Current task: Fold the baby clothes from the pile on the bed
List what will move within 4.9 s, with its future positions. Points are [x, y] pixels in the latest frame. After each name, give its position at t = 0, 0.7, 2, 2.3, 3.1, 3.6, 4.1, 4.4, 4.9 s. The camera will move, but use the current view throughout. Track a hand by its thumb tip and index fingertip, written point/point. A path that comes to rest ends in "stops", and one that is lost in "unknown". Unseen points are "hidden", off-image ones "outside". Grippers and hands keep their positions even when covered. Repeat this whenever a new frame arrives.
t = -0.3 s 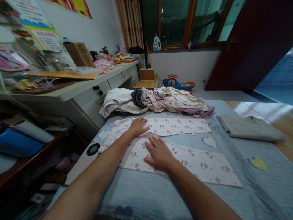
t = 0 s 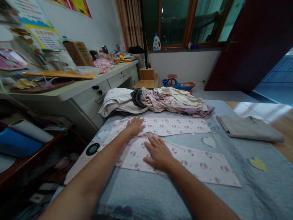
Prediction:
right hand: [144, 160]/[144, 144] [158, 133]/[154, 131] [167, 129]/[170, 121] [169, 130]/[171, 122] [183, 125]/[188, 120] [184, 125]/[186, 120] [180, 126]/[181, 121] stops

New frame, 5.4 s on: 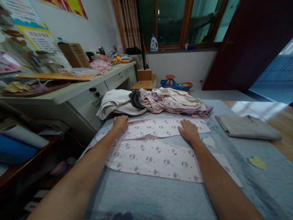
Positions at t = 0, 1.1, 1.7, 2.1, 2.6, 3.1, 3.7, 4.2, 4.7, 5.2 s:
left hand: [127, 123]/[128, 122] [126, 121]/[127, 120] [132, 127]/[133, 123] [133, 127]/[133, 122] [133, 125]/[129, 123] [138, 127]/[132, 121] [151, 132]/[147, 121] [154, 134]/[151, 122] [155, 135]/[151, 122] [155, 136]/[151, 122]

